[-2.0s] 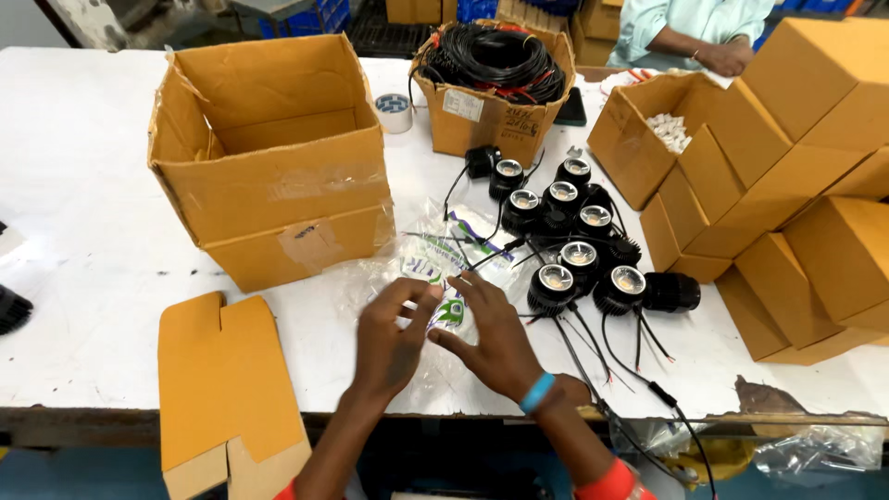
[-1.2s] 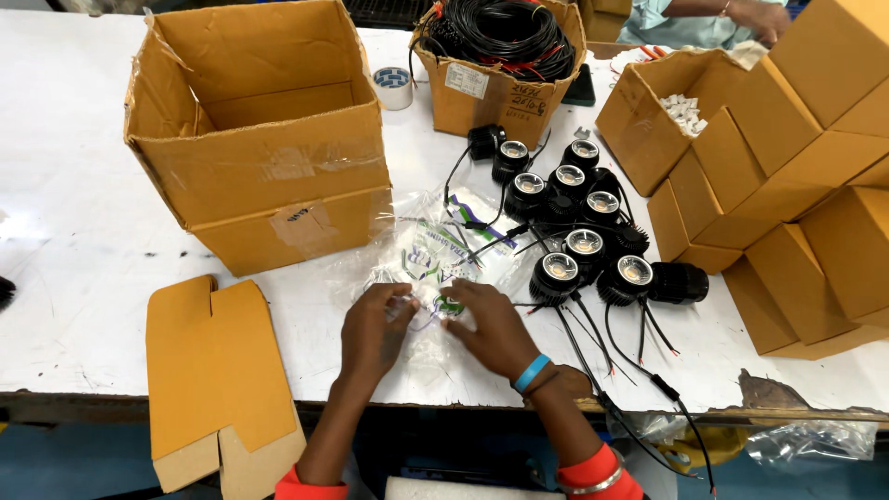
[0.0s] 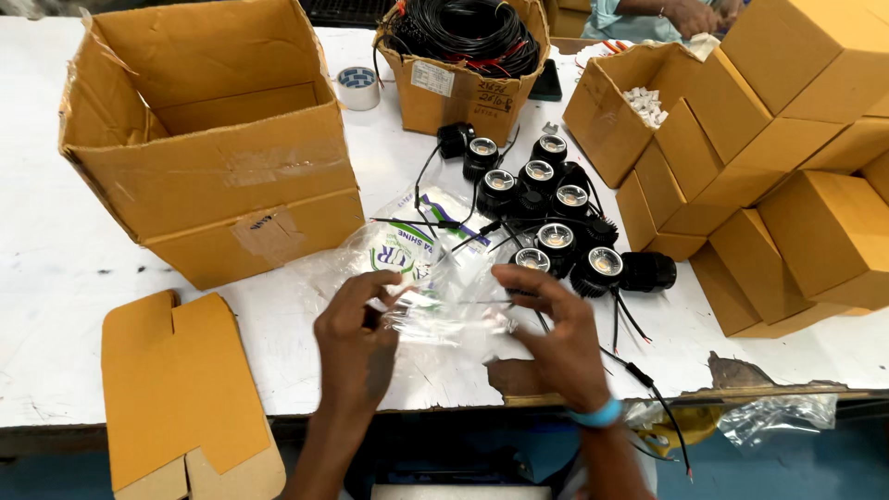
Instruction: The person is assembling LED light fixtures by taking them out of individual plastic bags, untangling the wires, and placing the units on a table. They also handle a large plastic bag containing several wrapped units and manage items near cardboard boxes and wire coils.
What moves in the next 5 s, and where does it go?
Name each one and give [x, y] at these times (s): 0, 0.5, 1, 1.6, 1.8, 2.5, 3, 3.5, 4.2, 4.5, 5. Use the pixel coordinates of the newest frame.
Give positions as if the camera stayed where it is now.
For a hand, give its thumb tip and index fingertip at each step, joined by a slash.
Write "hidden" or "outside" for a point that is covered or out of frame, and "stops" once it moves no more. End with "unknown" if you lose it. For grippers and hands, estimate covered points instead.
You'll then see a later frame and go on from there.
printed plastic pack of bags: [410, 253] [410, 253] [410, 253] [410, 253] [410, 253] [410, 253] [410, 253] [410, 253] [407, 271] [413, 265] [399, 207]
black LED light: [531, 267] [526, 271] [504, 364] [492, 332] [486, 316] [486, 312] [483, 266] [469, 273] [494, 283] [528, 323] [475, 310]
small clear plastic bag: [447, 308] [420, 310] [479, 305] [483, 322] [476, 321] [488, 308] [478, 265] [466, 263] [493, 275] [522, 311] [458, 303]
large open cardboard box: [215, 142] [215, 142] [215, 142] [215, 142] [215, 142] [215, 142] [215, 142] [215, 142] [215, 142] [215, 142] [255, 146]
left hand: [404, 297]/[399, 281] [391, 261]/[390, 248] [473, 294]/[471, 287] [518, 338]/[517, 307] [524, 366]/[526, 334] [496, 266]/[495, 273] [288, 299]/[261, 287] [264, 356]/[147, 348] [473, 373]/[458, 318] [463, 338]/[455, 297] [413, 260]/[410, 236]
right hand: [492, 323]/[499, 274] [502, 285]/[545, 254] [504, 405]/[512, 319] [517, 372]/[515, 307] [514, 374]/[526, 305] [475, 320]/[496, 262] [471, 271]/[477, 221] [459, 305]/[467, 270] [473, 301]/[507, 259] [517, 348]/[537, 299] [461, 338]/[477, 296]

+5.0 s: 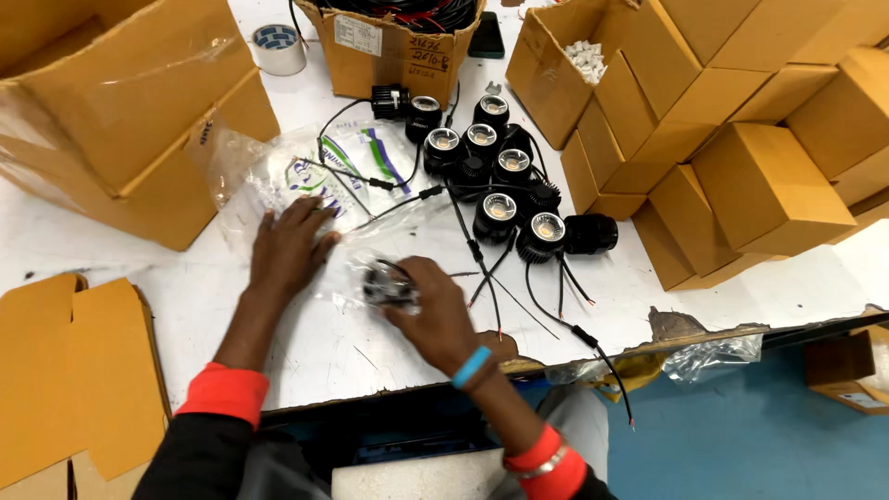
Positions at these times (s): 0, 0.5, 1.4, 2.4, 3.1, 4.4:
printed plastic pack of bags: [317, 178] [284, 196] [238, 170] [491, 244] [717, 413] [587, 289]
black LED light: [389, 285] [284, 197] stops
black LED light: [590, 233] [590, 233] [590, 233] [590, 233] [590, 233] [493, 228]
small clear plastic bag: [375, 278] [268, 184] stops
large open cardboard box: [118, 111] [26, 70] stops
left hand: [336, 235]/[332, 209] [271, 289]/[272, 253] [167, 124]/[183, 150] [451, 199]/[468, 163] [596, 285]/[595, 263] [495, 287]/[524, 267]
right hand: [381, 315]/[395, 269] [359, 254]/[355, 227] [345, 347]/[366, 251] [634, 298]/[594, 276] [760, 442]/[736, 410] [613, 242]/[672, 230]

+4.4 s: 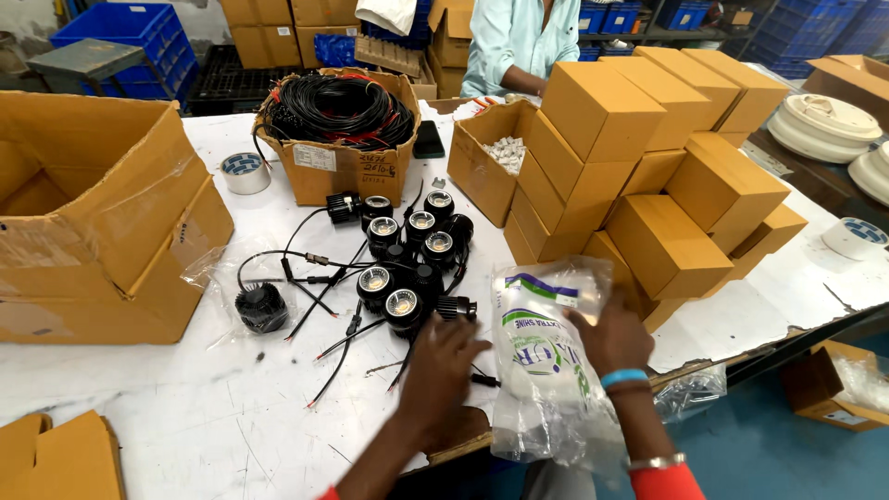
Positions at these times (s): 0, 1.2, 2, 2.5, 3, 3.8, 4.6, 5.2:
small clear plastic bag: hidden hidden [342, 388] [343, 376] [313, 418] [316, 379] [300, 386] [332, 396]
left hand: [464, 367]/[487, 344] [525, 391]/[523, 358] [282, 382]/[302, 382] [322, 403]/[340, 396] [312, 407]/[317, 407] [314, 392]/[323, 389] [325, 385]/[302, 424] [327, 376]/[317, 389]
right hand: [566, 309]/[614, 291] [555, 431]/[562, 420] [366, 345]/[382, 315] [338, 426]/[346, 401] [346, 417]/[333, 400] [327, 402]/[328, 393] [315, 428]/[323, 415] [348, 397]/[345, 384]

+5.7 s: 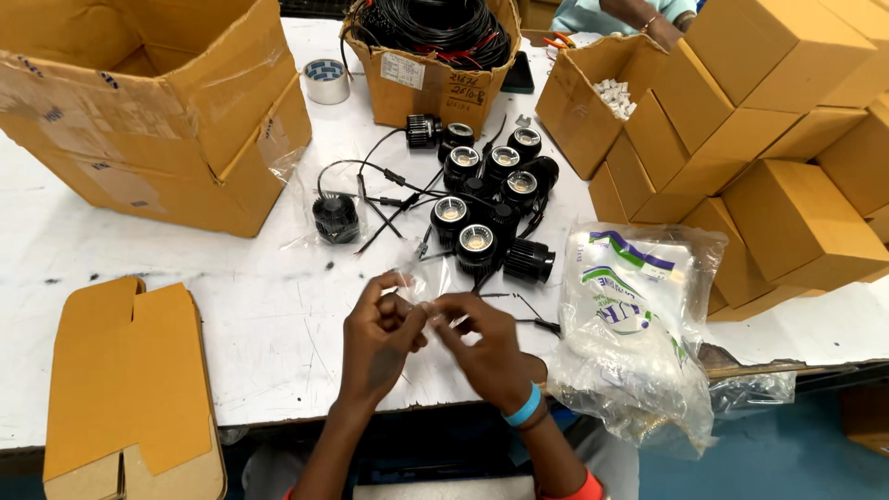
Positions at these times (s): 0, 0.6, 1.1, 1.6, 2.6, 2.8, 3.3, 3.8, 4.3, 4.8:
printed plastic pack of bags: [632, 326] [632, 326] [632, 326] [632, 326] [632, 326] [632, 326] [632, 326] [632, 326] [632, 326] [653, 309]
black LED light: [529, 261] [531, 258] [464, 341] [439, 334] [343, 312] [332, 300] [299, 224] stops
small clear plastic bag: [424, 294] [354, 313] [417, 315] [428, 336] [346, 300] [331, 282] [286, 194] stops
left hand: [416, 306]/[411, 294] [345, 287]/[338, 283] [418, 291]/[410, 292] [419, 300]/[430, 301] [383, 344]/[316, 251] [374, 322]/[300, 252] [309, 207]/[262, 204] [216, 336]/[164, 327] [345, 373]/[334, 350] [609, 404]/[597, 347]
right hand: [446, 312]/[446, 301] [508, 278]/[530, 253] [484, 388]/[487, 291] [424, 382]/[430, 302] [369, 262]/[370, 258] [334, 241]/[336, 229] [397, 324]/[400, 319] [395, 335]/[397, 329] [552, 391]/[538, 379] [650, 358]/[654, 336]

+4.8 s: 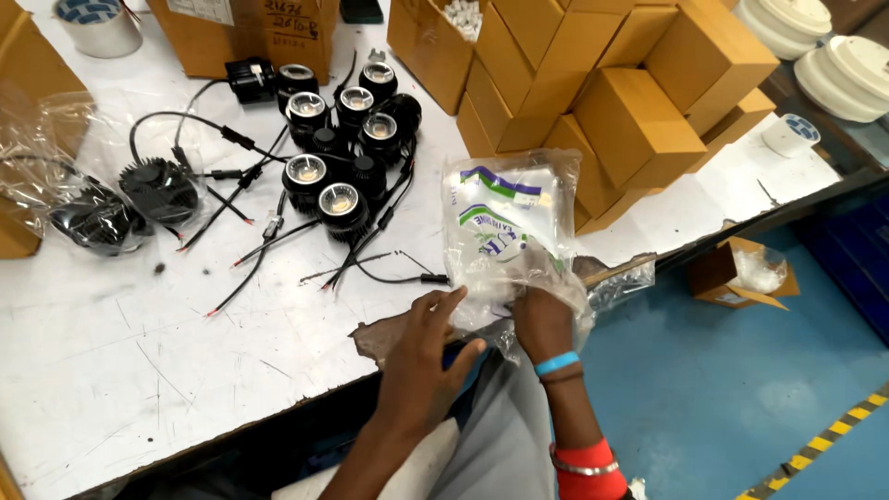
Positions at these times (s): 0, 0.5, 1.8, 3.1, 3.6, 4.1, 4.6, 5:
printed plastic pack of bags: [511, 243] [514, 247] [454, 274] [491, 242] [504, 242] [489, 243] [481, 251] [485, 255]
small clear plastic bag: hidden hidden [270, 327] [82, 413] [90, 393] [164, 373] [133, 340] [177, 368]
left hand: [482, 348]/[463, 294] [491, 331]/[468, 273] [194, 340]/[199, 353] [69, 407]/[79, 405] [77, 391]/[93, 409] [123, 377]/[123, 370] [124, 358]/[102, 342] [177, 367]/[175, 394]
right hand: [523, 287]/[524, 266] [504, 282]/[506, 265] [280, 346]/[307, 282] [472, 245]/[474, 230] [487, 263]/[489, 239] [464, 252]/[475, 218] [468, 318]/[480, 280] [397, 346]/[399, 319]

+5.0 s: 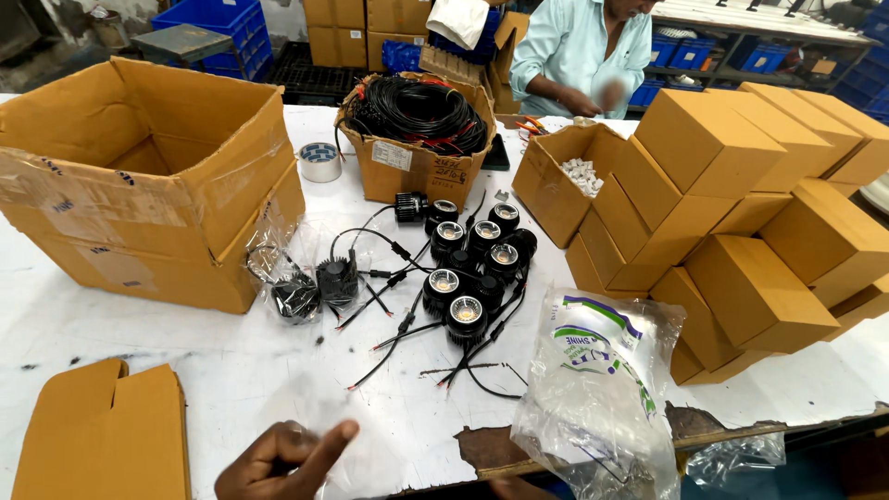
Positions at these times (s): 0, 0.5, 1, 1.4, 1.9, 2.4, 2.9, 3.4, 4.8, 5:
black LED light: [467, 318] [467, 318] [467, 318] [467, 318] [461, 317] [467, 332] [434, 434] [413, 423] [358, 414] [352, 397]
small clear plastic bag: [340, 431] [344, 443] [381, 427] [378, 419] [304, 403] [344, 421] [390, 403] [395, 417] [350, 402] [345, 381]
left hand: [342, 429]/[333, 453] [371, 428]/[336, 450] [398, 429]/[391, 414] [378, 423]/[372, 400] [307, 403]/[297, 380] [317, 397]/[314, 379] [385, 372]/[376, 372] [387, 384]/[389, 384] [338, 400]/[313, 341] [388, 421]/[344, 366]
right hand: [496, 459]/[500, 431] [410, 453]/[417, 445] [401, 449]/[399, 397] [394, 428]/[407, 402] [445, 347]/[469, 298] [441, 354]/[471, 316] [453, 468]/[427, 377] [402, 444]/[425, 390] [355, 398]/[348, 387] [326, 359]/[316, 357]

